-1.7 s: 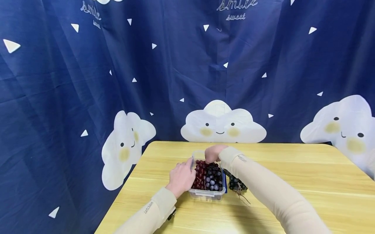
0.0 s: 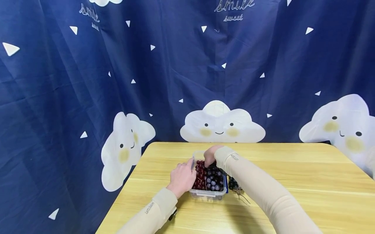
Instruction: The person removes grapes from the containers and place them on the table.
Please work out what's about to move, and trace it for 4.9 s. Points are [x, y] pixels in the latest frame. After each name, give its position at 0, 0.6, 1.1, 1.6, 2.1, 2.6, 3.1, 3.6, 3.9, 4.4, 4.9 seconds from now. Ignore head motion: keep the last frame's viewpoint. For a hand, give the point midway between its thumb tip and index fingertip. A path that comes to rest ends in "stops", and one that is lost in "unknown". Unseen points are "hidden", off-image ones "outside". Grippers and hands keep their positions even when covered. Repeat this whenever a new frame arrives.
purple grape bunch: [215, 177] [215, 177] [215, 177] [215, 177] [215, 176] [215, 175] [215, 175] [215, 175] [215, 174] [219, 165] [224, 161]
right hand: [206, 164] [205, 163] [205, 163] [208, 163] [206, 161] [207, 161] [206, 161] [205, 160] [205, 158] [208, 150] [217, 144]

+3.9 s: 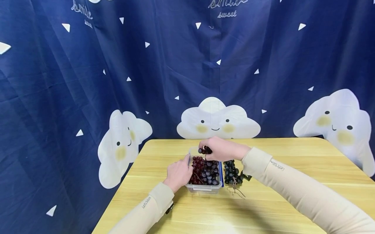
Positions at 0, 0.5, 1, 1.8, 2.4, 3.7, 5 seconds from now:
purple grape bunch: [210, 169] [214, 161] [219, 156] [244, 155] [259, 163] [257, 166] [250, 164]
right hand: [201, 154] [203, 146] [211, 140] [236, 138] [251, 146] [251, 148] [241, 146]

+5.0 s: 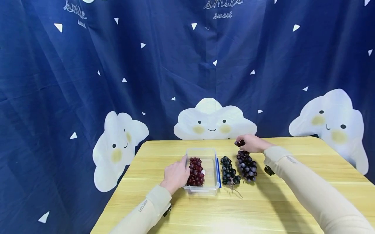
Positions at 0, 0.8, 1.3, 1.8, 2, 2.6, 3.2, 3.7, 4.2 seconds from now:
right hand: [237, 147] [236, 148] [236, 148] [237, 153] [238, 152] [239, 156] [239, 156] [238, 157] [238, 159]

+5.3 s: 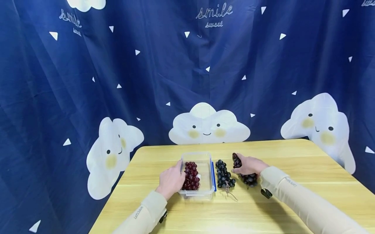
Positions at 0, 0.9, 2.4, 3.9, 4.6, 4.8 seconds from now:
purple grape bunch: [246, 172] [243, 171] [242, 170] [239, 166] stops
right hand: [235, 163] [241, 161] [241, 159] [221, 153] [202, 153] [198, 154]

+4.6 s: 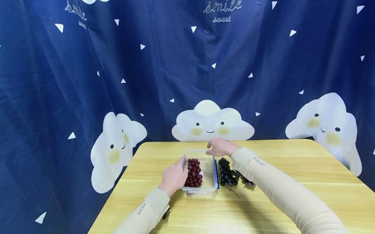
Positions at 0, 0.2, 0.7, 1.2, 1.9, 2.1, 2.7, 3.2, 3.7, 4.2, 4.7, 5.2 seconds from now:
red grape bunch: [193, 174] [193, 174] [193, 174] [193, 174] [193, 174] [193, 174] [194, 174] [195, 174] [195, 174] [195, 173] [197, 172] [199, 168]
right hand: [206, 151] [202, 152] [193, 155] [191, 161] [189, 164] [189, 164] [190, 168] [189, 168] [186, 168] [189, 166] [189, 164] [191, 158]

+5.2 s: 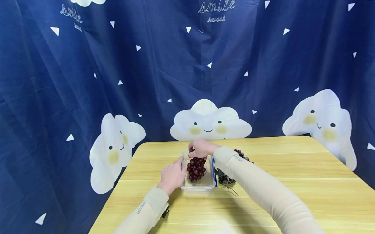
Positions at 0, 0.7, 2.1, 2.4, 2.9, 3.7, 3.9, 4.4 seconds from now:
red grape bunch: [196, 166] [202, 159] [243, 160] [251, 162] [264, 166] [275, 172] [277, 172] [273, 169]
right hand: [189, 157] [195, 148] [237, 147] [246, 149] [257, 153] [268, 159] [270, 159] [267, 154]

